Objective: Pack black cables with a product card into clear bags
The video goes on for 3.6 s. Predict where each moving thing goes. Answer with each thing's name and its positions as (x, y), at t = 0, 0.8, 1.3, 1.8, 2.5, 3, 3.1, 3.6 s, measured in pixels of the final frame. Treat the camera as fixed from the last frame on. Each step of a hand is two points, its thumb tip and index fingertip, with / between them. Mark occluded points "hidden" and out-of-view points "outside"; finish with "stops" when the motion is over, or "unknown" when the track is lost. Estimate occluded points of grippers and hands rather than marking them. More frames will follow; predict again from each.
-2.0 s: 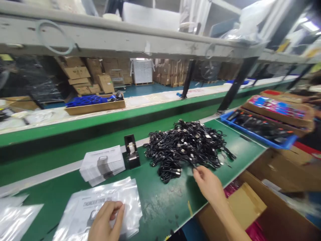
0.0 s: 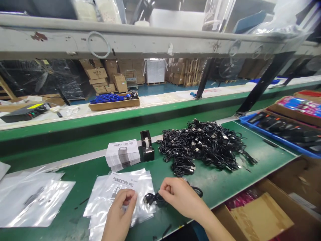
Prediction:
coiled black cable: (154, 199) (153, 201) (137, 197) (136, 200) (134, 204) (131, 198) (133, 201) (135, 204)
white product card: (122, 188) (133, 185) (132, 179) (134, 187) (139, 200) (138, 190) (139, 190) (140, 193)
clear plastic bag: (121, 197) (127, 195) (131, 196) (84, 218) (138, 203) (137, 196) (138, 198) (139, 200)
left hand: (136, 196)/(136, 198) (140, 196)/(138, 196) (134, 186)/(133, 187) unknown
right hand: (163, 190)/(162, 198) (161, 195)/(161, 201) (139, 190)/(135, 200) (95, 191)/(96, 191) (151, 178)/(148, 176) (143, 171)/(140, 171) (144, 174)/(141, 173) (153, 178)/(140, 182)

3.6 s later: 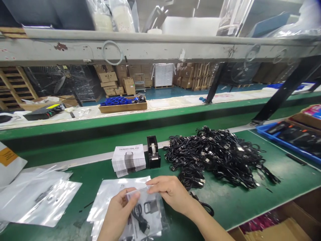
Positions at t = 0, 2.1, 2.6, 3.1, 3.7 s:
white product card: (128, 153) (128, 153) (128, 152) (151, 214) (169, 194)
right hand: (159, 189)/(146, 193) (135, 164)/(132, 156) (133, 159)/(132, 163) (162, 210)/(158, 198) (180, 195)/(177, 196)

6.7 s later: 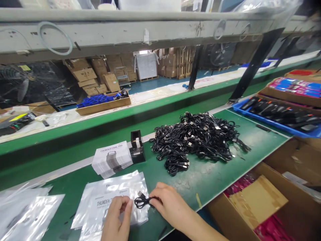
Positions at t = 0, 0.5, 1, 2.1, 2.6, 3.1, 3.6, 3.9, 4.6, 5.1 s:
coiled black cable: (143, 201) (120, 209) outside (123, 215) (127, 212) (124, 214) (120, 210) (123, 212) hidden hidden
white product card: (109, 206) hidden hidden (124, 203) (128, 200) (126, 200) (121, 196) (122, 192) hidden hidden
clear plastic bag: (109, 203) (116, 209) (68, 221) (125, 208) (129, 205) (127, 205) (122, 203) (122, 204) hidden hidden
left hand: (132, 202)/(131, 206) (116, 200)/(116, 203) (47, 206)/(70, 188) (111, 193)/(112, 191) (120, 190)/(122, 191) (117, 194)/(118, 192) (113, 192)/(113, 195) (116, 194)/(116, 203) unknown
right hand: (153, 198)/(149, 203) (120, 201)/(126, 212) (30, 232)/(41, 226) (140, 177)/(130, 181) (147, 169)/(140, 177) (136, 147)/(136, 150) (145, 168)/(141, 171) (126, 193)/(132, 164) (112, 167)/(109, 153) (114, 154)/(111, 157)

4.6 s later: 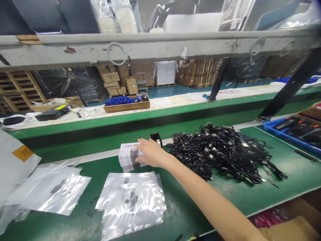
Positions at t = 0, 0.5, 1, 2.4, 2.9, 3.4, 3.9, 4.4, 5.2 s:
white product card: (130, 150) (131, 147) (144, 208) (173, 192) (168, 208) (174, 206) (149, 193) (133, 195) (131, 196)
clear plastic bag: (128, 192) (128, 192) (128, 192) (137, 187) (133, 191) (134, 191) (149, 191) (147, 191) (145, 192)
right hand: (138, 161)/(135, 148) (140, 150)/(136, 152) (158, 201)/(154, 190) (180, 195)/(178, 194) (176, 212)/(172, 213) (185, 206)/(184, 210) (158, 199)/(159, 202) (200, 181)/(203, 184) (175, 203)/(171, 203)

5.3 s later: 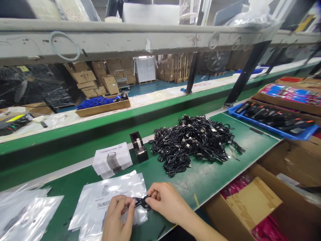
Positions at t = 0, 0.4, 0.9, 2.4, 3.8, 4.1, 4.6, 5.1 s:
coiled black cable: (141, 202) (122, 218) outside (122, 220) (109, 232) hidden hidden hidden
white product card: (108, 207) hidden hidden (131, 201) (113, 206) hidden hidden hidden
white product card: (111, 154) (111, 154) (111, 154) (111, 154) (111, 154) (111, 154) (108, 154) (119, 179)
clear plastic bag: (107, 204) (112, 215) outside (127, 208) (110, 218) hidden hidden hidden
left hand: (134, 202)/(134, 203) (110, 197)/(109, 198) unknown
right hand: (149, 199)/(147, 200) (111, 204)/(112, 206) (52, 230)/(66, 224) (141, 160)/(135, 160) (122, 204)/(125, 171) (117, 171)/(112, 159) (116, 156)/(116, 155) (134, 228)/(130, 198)

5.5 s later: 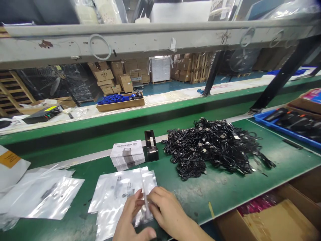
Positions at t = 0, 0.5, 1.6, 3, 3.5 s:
white product card: (145, 202) (145, 181) (166, 181) (162, 196) (149, 195)
right hand: (150, 204)/(144, 205) (155, 191)/(149, 189) (177, 180)/(176, 180) (172, 191)/(172, 193) (162, 196)/(164, 198)

